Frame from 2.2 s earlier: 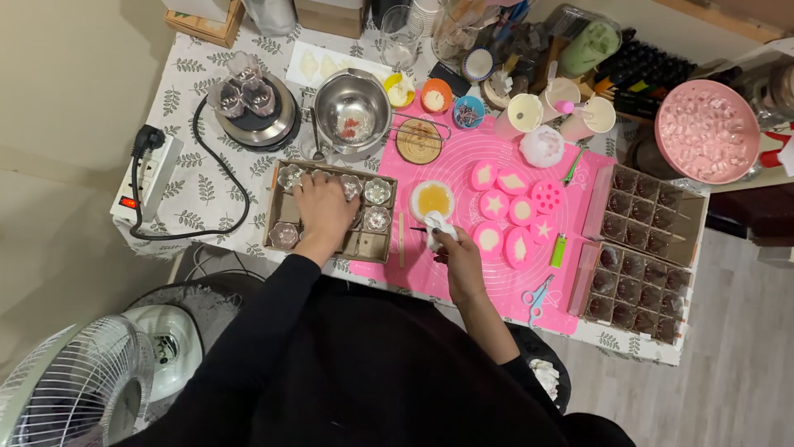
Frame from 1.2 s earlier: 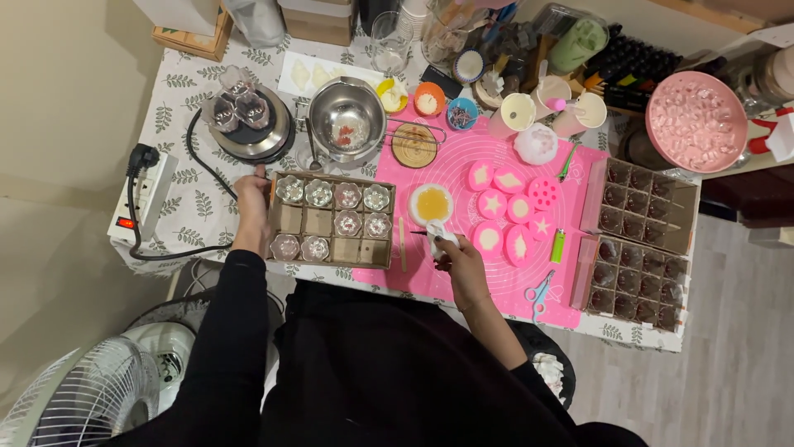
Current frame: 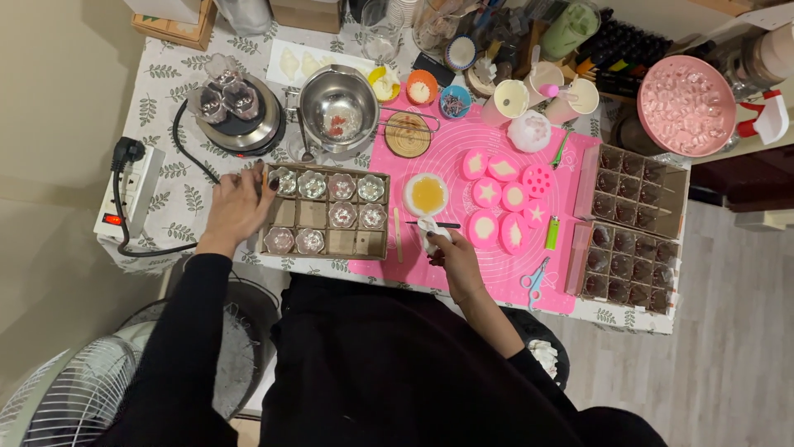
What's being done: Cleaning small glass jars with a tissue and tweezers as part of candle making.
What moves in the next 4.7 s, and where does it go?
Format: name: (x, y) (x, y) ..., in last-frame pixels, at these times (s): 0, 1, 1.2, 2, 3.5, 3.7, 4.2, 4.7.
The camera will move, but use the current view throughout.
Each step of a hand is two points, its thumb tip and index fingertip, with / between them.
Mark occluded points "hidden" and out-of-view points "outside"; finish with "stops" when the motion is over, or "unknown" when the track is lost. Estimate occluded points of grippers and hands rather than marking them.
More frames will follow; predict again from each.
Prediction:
white tissue: (431, 232) (382, 222) (376, 221) (423, 249) (412, 250) stops
small fluted glass jar: (279, 240) (279, 240) (279, 240) (287, 242) (282, 214) (282, 214) (273, 213) (280, 215)
small fluted glass jar: (309, 241) (309, 241) (309, 241) (309, 241) (307, 243) (312, 233) (306, 214) (310, 217)
left hand: (272, 187)/(255, 172) (230, 197)/(190, 173) (247, 208)/(203, 191) (274, 250)/(278, 220) (269, 211)/(259, 179) (267, 213)/(254, 181) (267, 216)/(254, 182) (255, 208)/(247, 184)
right hand: (433, 237)/(430, 238) (394, 229)/(391, 228) (388, 228)/(384, 225) (429, 261)/(437, 255) (321, 236)/(327, 233) (328, 230)/(338, 237) (324, 204)/(334, 211) (340, 193)/(357, 180)

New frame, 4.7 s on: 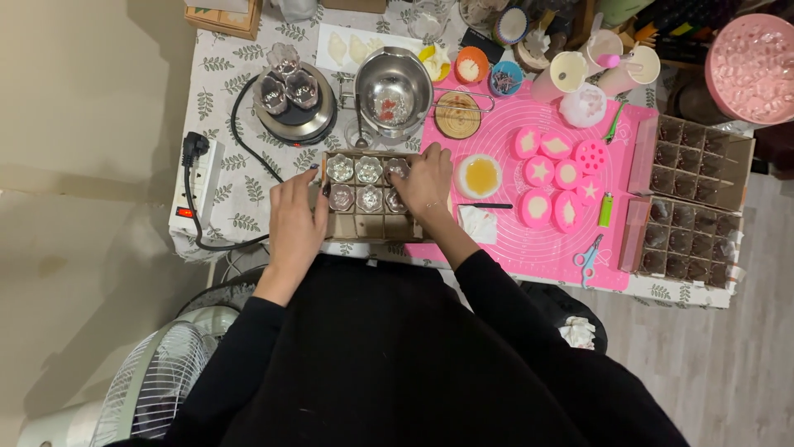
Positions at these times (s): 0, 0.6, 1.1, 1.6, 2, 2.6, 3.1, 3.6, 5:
small fluted glass jar: (396, 169) (397, 173) (339, 230) stops
small fluted glass jar: (423, 175) (423, 175) (423, 175) (425, 177) (424, 176) (435, 178) (412, 171) (404, 167) (398, 175)
left hand: (321, 197)/(312, 173) (319, 187)/(301, 157) (305, 190)/(281, 157) (311, 184)/(308, 173) (317, 182)/(310, 167) (315, 186)/(305, 171) (313, 184)/(301, 170) (328, 197)/(328, 188) (322, 197)/(315, 177)
right hand: (394, 178)/(410, 164) (387, 182)/(413, 171) (336, 243)/(351, 216) (430, 178)/(445, 167) (418, 187)/(438, 169) (436, 182)/(459, 183) (430, 162)/(427, 179) (392, 183)/(419, 150) (441, 210)/(447, 196)

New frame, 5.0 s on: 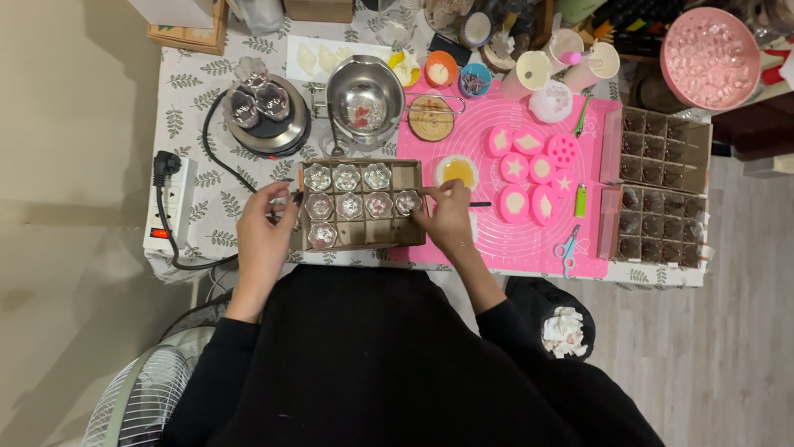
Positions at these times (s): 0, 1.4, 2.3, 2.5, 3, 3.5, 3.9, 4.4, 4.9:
white tissue: (470, 230) (470, 230) (470, 230) (477, 224) (525, 246) (488, 235) (458, 225) (539, 187) (503, 191)
black tweezers: (478, 204) (478, 204) (478, 204) (478, 204) (478, 204) (478, 204) (473, 211) (469, 211) (449, 207)
small fluted glass jar: (407, 202) (348, 229) (342, 232) stops
left hand: (295, 203)/(286, 183) (295, 207)/(280, 186) (310, 204)/(297, 182) (343, 198)/(332, 176) (442, 234)/(447, 223) (418, 240)/(420, 233) (390, 234)/(392, 218) (430, 191)/(433, 173) (419, 187)/(419, 179)
right hand: (417, 208)/(422, 194) (337, 238)/(366, 225) (469, 223)/(477, 217) (462, 229)/(473, 225) (462, 240)/(460, 232) (473, 223)/(472, 213) (481, 215)/(481, 207) (469, 220)/(458, 213) (448, 226)/(441, 210)

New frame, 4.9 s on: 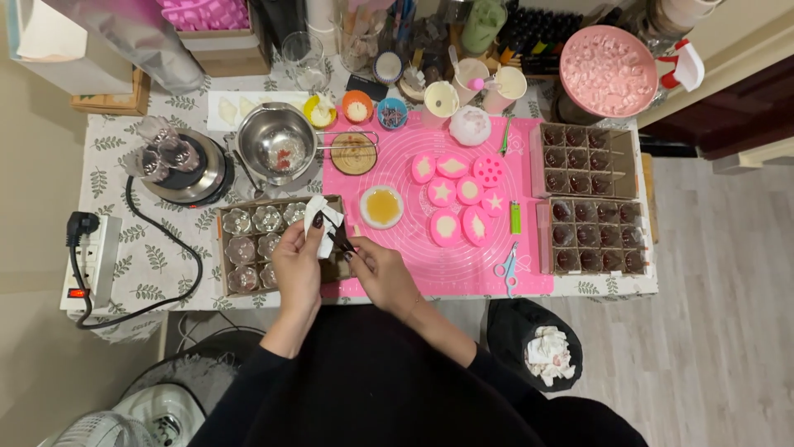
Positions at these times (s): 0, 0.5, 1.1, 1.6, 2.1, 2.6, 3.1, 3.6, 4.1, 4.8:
white tissue: (321, 223) (295, 214) (272, 209) (255, 207) (248, 197) (245, 210) (339, 204) (333, 228) (328, 238) (330, 239)
black tweezers: (344, 241) (343, 235) (333, 260) (399, 192) hidden hidden hidden hidden hidden hidden
left hand: (319, 225)/(322, 216) (280, 218)/(286, 209) (266, 211)/(269, 207) (245, 208)/(253, 201) (238, 198)/(244, 188) (231, 220)/(232, 212) (333, 213)/(333, 203) (309, 235)/(319, 221) (303, 233)/(323, 219) (313, 248)/(318, 227)
right hand: (351, 259)/(345, 244) (354, 248)/(339, 253) (347, 265)/(333, 271) (410, 199)/(381, 198) (439, 29)/(443, 23) (412, 11)/outside (350, 224)/(343, 203) (352, 226)/(340, 220) (344, 226)/(330, 225) (337, 237)/(331, 228)

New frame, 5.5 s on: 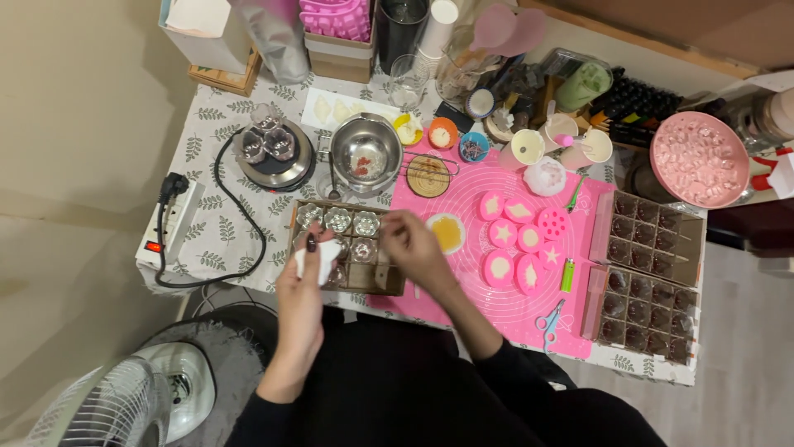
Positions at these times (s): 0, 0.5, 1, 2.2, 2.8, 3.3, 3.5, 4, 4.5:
white tissue: (319, 261) (242, 257) (223, 219) (194, 218) (218, 221) (223, 219) (226, 222) stops
small metal spoon: (333, 176) (333, 176) (333, 176) (343, 170) (396, 145) (385, 152) (386, 157) (379, 172) (380, 170)
left hand: (316, 246)/(322, 224) (228, 236)/(247, 247) (220, 203)/(239, 192) (206, 198)/(218, 204) (231, 203)/(243, 209) (237, 202)/(248, 206) (239, 205)/(249, 210) (239, 206)/(252, 215) (244, 209)/(258, 220)
right hand: (387, 235)/(385, 221) (388, 219)/(389, 213) (301, 248)/(304, 240) (348, 163)/(348, 160) (414, 140)/(415, 137) (401, 149)/(403, 143) (403, 153)/(405, 148) (386, 173)/(386, 161) (385, 187)/(386, 172)

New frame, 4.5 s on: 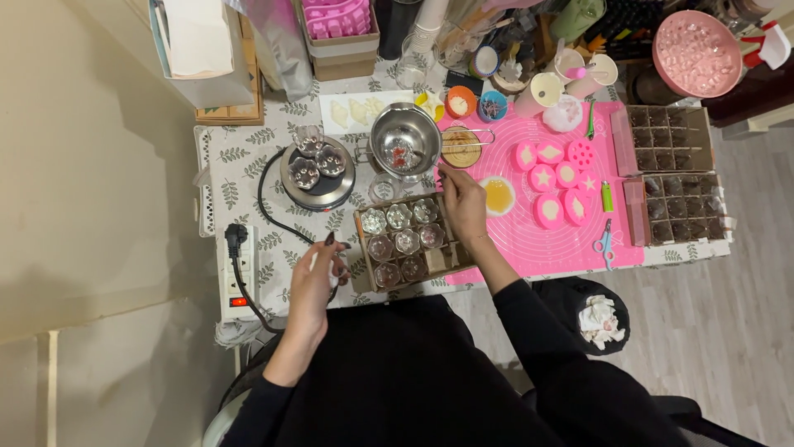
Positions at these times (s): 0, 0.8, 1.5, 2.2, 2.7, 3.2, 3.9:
white tissue: (320, 263) (353, 264) (353, 267) (355, 270) (356, 270) (356, 280) (354, 279)
small metal spoon: (438, 165) (439, 149) (418, 154) (429, 156) (423, 159) (427, 162) (427, 164)
left hand: (329, 245)/(344, 251) (360, 242)/(375, 246) (360, 246)/(373, 249) (361, 250)/(373, 253) (362, 255)/(375, 255) (360, 259)/(373, 260) (360, 256)/(374, 261)
right hand: (446, 180)/(441, 165) (457, 142)/(453, 138) (434, 170)/(426, 157) (441, 174)/(434, 160) (438, 179)/(432, 166) stops

